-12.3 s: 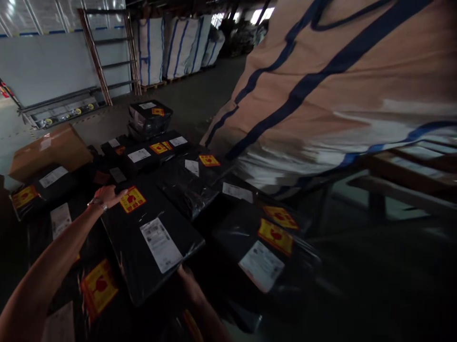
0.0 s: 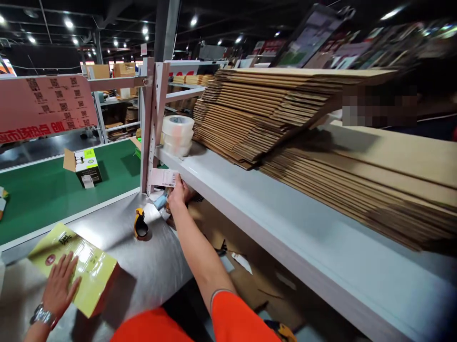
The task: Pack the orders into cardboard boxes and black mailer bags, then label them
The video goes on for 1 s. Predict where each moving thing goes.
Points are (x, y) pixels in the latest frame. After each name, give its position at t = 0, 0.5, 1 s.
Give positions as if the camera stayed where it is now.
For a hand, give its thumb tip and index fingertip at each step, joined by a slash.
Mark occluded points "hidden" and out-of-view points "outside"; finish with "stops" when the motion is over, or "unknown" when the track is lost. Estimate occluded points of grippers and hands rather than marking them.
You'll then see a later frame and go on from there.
yellow cardboard box: (75, 268) (83, 264) (89, 260)
white paper label: (164, 178) (174, 177) (174, 177)
tape roll with yellow cutter: (141, 226) (137, 220) (133, 216)
left hand: (76, 274)/(78, 257) (79, 271)/(82, 254) (97, 264)/(90, 250)

